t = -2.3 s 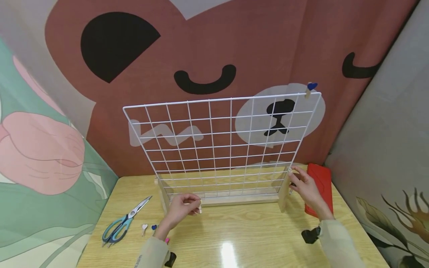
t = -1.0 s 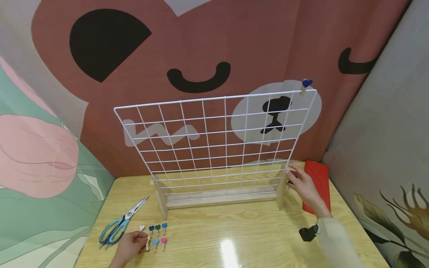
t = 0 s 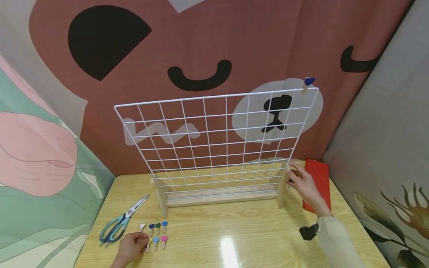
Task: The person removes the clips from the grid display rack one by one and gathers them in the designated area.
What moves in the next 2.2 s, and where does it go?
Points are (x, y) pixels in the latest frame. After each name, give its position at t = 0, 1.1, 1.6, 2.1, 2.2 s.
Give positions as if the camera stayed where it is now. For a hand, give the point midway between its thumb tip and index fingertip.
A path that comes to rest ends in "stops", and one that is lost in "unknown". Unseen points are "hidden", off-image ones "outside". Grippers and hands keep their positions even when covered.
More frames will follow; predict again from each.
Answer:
left hand: (149, 241) (174, 204) (204, 178) (234, 149) (237, 145)

